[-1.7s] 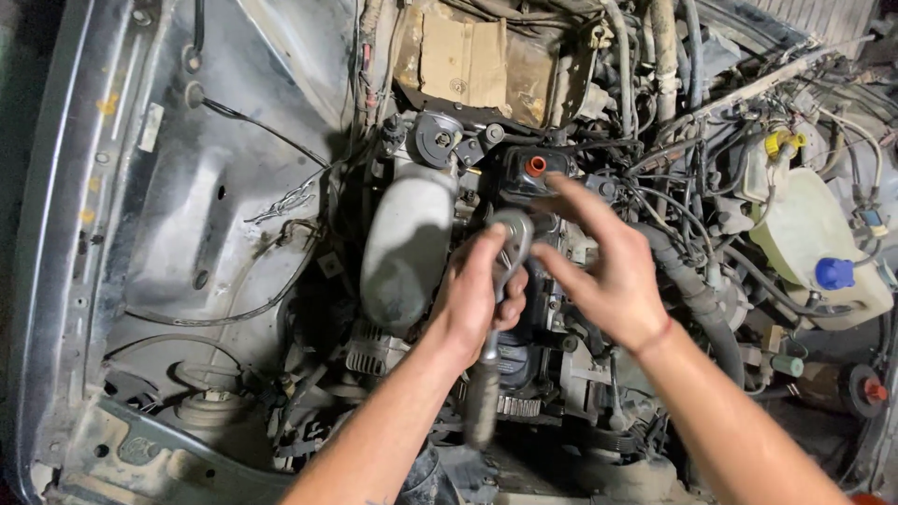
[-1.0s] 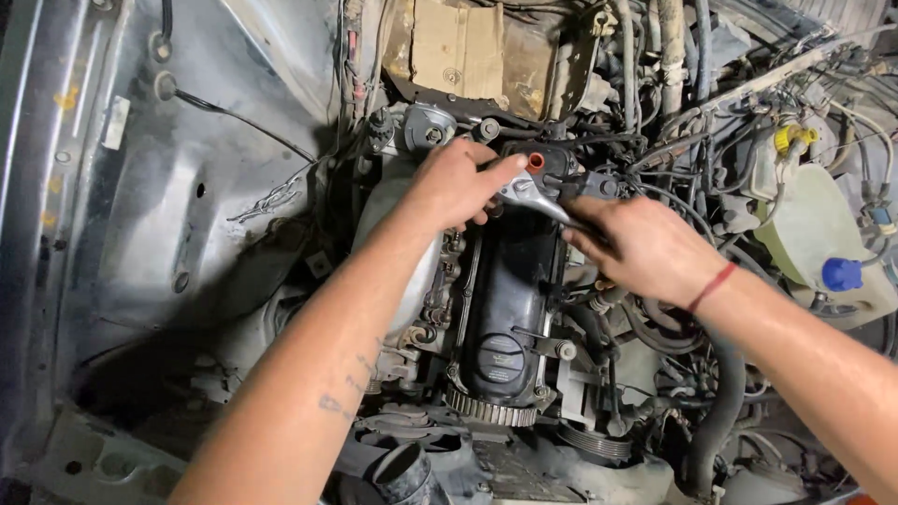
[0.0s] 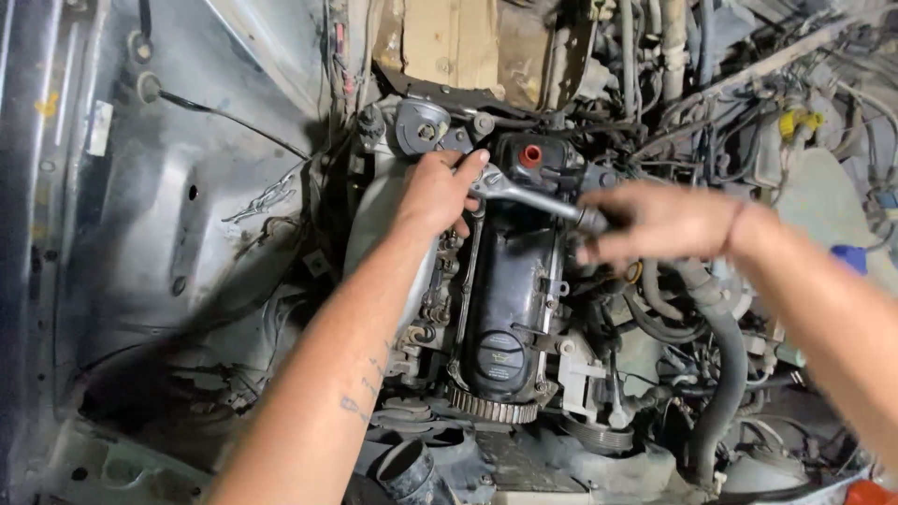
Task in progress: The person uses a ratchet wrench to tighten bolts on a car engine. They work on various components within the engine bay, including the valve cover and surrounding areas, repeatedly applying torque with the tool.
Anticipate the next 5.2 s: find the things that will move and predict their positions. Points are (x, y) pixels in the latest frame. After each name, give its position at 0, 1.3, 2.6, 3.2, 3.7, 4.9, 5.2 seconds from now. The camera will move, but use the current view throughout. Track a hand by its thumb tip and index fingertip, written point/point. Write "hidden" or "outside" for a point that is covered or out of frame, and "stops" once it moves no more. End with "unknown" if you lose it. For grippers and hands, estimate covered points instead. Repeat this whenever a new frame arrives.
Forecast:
ratchet wrench: (575, 215) (514, 286) (510, 285) (581, 194) (574, 232) (586, 206) (595, 152)
left hand: (482, 160)/(458, 159) (476, 152)/(456, 182) (478, 221)/(481, 206) (513, 214)/(511, 145) (497, 222)/(504, 190) (488, 148)/(498, 99) (509, 109)/(502, 68)
right hand: (581, 261)/(572, 207) (522, 341)/(513, 333) (530, 349)/(512, 325) (630, 213)/(636, 184) (603, 266)/(598, 248) (607, 258)/(587, 242) (608, 180)/(594, 179)

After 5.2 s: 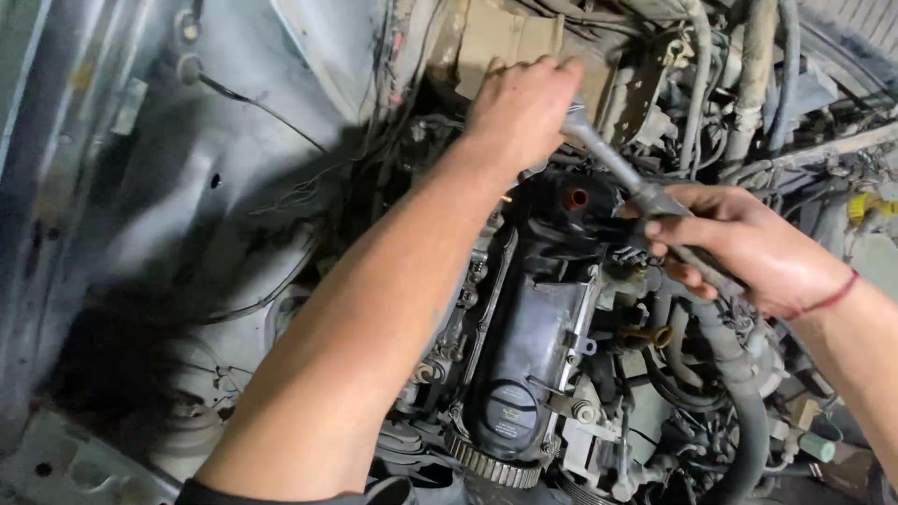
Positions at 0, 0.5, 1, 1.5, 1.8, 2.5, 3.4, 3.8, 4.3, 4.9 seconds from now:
ratchet wrench: (645, 195) (645, 171) (639, 167) (605, 68) (597, 206) (561, 209) (604, 83) (610, 122) (629, 122) (548, 222)
left hand: (559, 131)/(561, 87) (573, 151)/(527, 87) (573, 154)/(525, 89) (550, 162)/(527, 57) (556, 170)/(516, 69) (525, 143)/(529, 83) (540, 162)/(528, 83) (539, 163)/(535, 80) (534, 164)/(536, 83) (522, 180)/(545, 96)
right hand: (657, 230)/(640, 225) (672, 205)/(650, 201) (659, 194)/(638, 196) (635, 78)/(650, 35) (592, 248)/(603, 205) (539, 186)/(547, 204) (635, 85)/(651, 94) (647, 142)/(662, 149) (667, 126)/(672, 134) (542, 258)/(551, 261)

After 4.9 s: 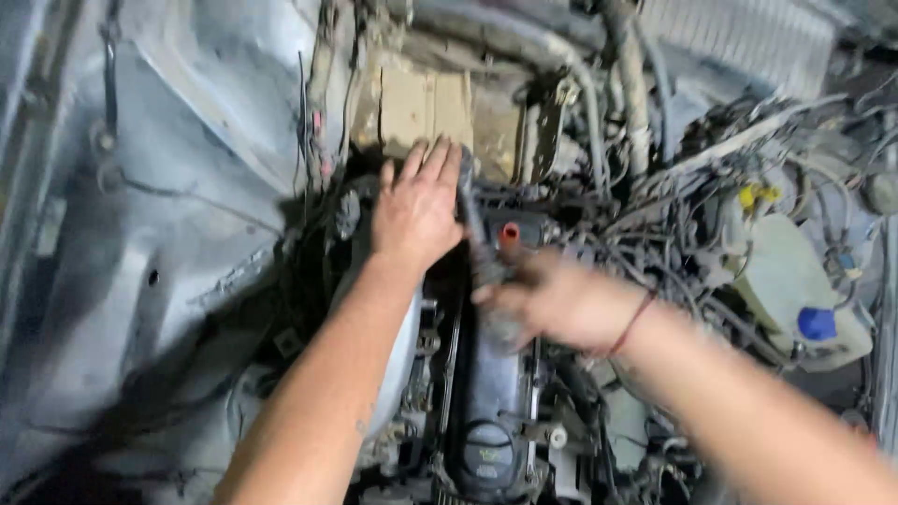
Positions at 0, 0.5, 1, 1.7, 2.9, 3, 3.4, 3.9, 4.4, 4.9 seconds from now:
ratchet wrench: (483, 254) (540, 129) (476, 231) (525, 210) (538, 119) (538, 121) (482, 218) (537, 170) (536, 121) (467, 238)
left hand: (455, 222)/(453, 148) (459, 206)/(444, 139) (455, 213)/(436, 135) (464, 202)/(448, 135) (459, 201)/(445, 133) (459, 205)/(441, 132) (455, 210)/(435, 134) (449, 206)/(438, 136) (459, 207)/(441, 138) (450, 222)/(439, 139)
right hand: (478, 288)/(494, 288) (608, 100)/(612, 98) (487, 323)/(530, 299) (589, 248)/(603, 272) (611, 92)/(607, 78) (616, 100)/(610, 93) (530, 295)/(549, 264) (618, 159)/(616, 169) (601, 86)/(600, 80) (470, 313)/(507, 296)

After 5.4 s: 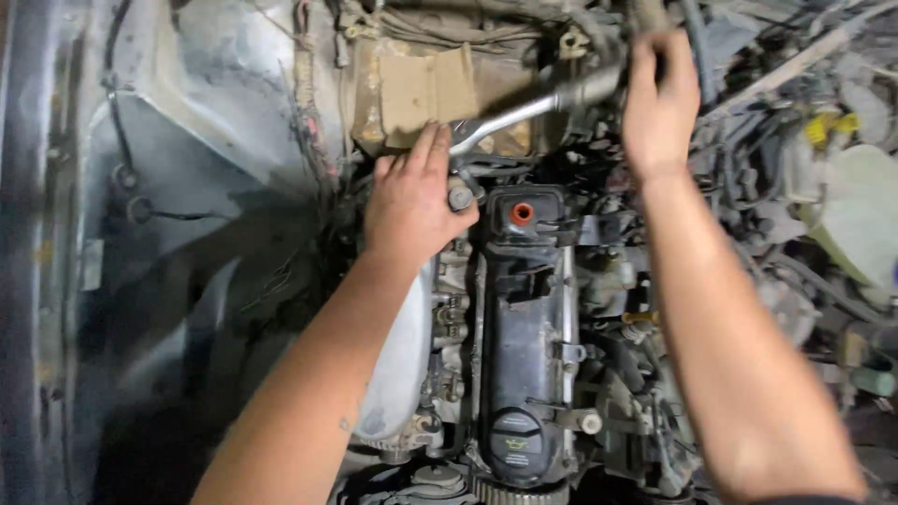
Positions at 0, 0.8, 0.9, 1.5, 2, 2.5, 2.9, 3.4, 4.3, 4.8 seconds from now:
ratchet wrench: (550, 101) (550, 164) (518, 224) (530, 203) (554, 93) (559, 122) (527, 191) (551, 96) (537, 84) (499, 238)
left hand: (468, 200)/(438, 126) (464, 204)/(442, 128) (465, 203)/(444, 127) (466, 210)/(433, 127) (474, 202)/(438, 121) (471, 202)/(443, 124) (467, 199)/(433, 124) (477, 201)/(441, 126) (476, 188)/(452, 129) (474, 211)/(452, 140)
right hand: (640, 51)/(640, 50) (646, 156)/(649, 165) (550, 278)/(583, 269) (606, 244)/(622, 244) (660, 23)/(645, 14) (664, 84)/(661, 70) (596, 222)/(620, 219) (648, 43)/(639, 33) (612, 21)/(612, 15) (539, 313)/(570, 303)

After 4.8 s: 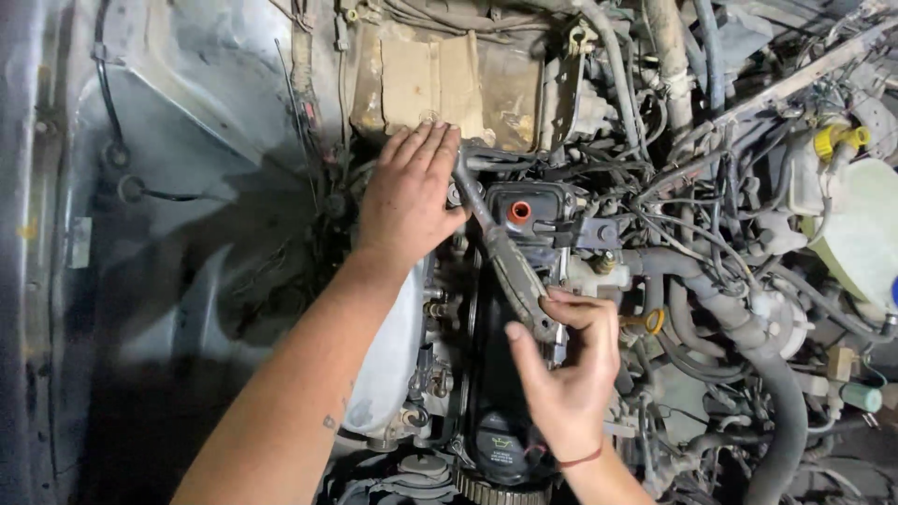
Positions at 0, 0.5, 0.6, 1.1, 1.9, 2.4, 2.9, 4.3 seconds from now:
ratchet wrench: (492, 234) (560, 78) (561, 99) (489, 227) (570, 78) (529, 219) (565, 77) (568, 194)
left hand: (467, 202)/(450, 126) (480, 181)/(450, 105) (479, 180)/(453, 106) (467, 201)/(453, 111) (479, 193)/(452, 113) (481, 197)/(456, 111) (482, 192)/(449, 109) (485, 205)/(462, 129)
right hand: (528, 315)/(561, 308) (612, 39)/(638, 48) (602, 109)/(631, 97) (498, 265)/(498, 273) (625, 102)/(651, 72) (531, 253)/(528, 255) (622, 74)/(621, 58) (578, 236)/(577, 180)

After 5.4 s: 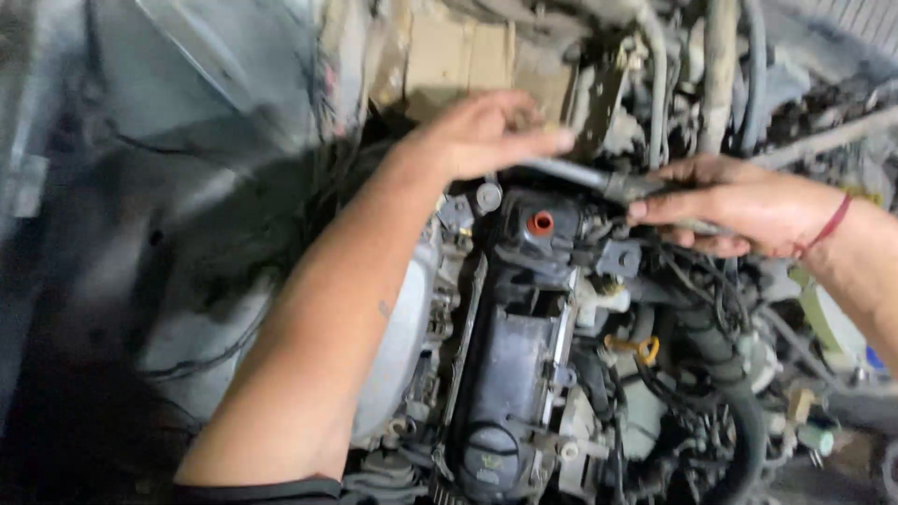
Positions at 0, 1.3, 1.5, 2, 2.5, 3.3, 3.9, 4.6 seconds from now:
ratchet wrench: (613, 185) (616, 150) (608, 210) (548, 257) (595, 99) (546, 257) (582, 90) (575, 237)
left hand: (565, 142)/(528, 116) (504, 94)/(487, 120) (514, 90)/(494, 115) (523, 87)/(492, 119) (521, 84)/(500, 133) (516, 81)/(498, 117) (562, 141)/(519, 117) (512, 155)/(500, 172)
right hand: (640, 215)/(632, 226) (640, 183)/(656, 162) (610, 245)/(623, 249) (557, 305)/(558, 286) (640, 103)/(667, 76) (558, 311)/(599, 298) (650, 87)/(650, 69) (615, 272)/(657, 267)

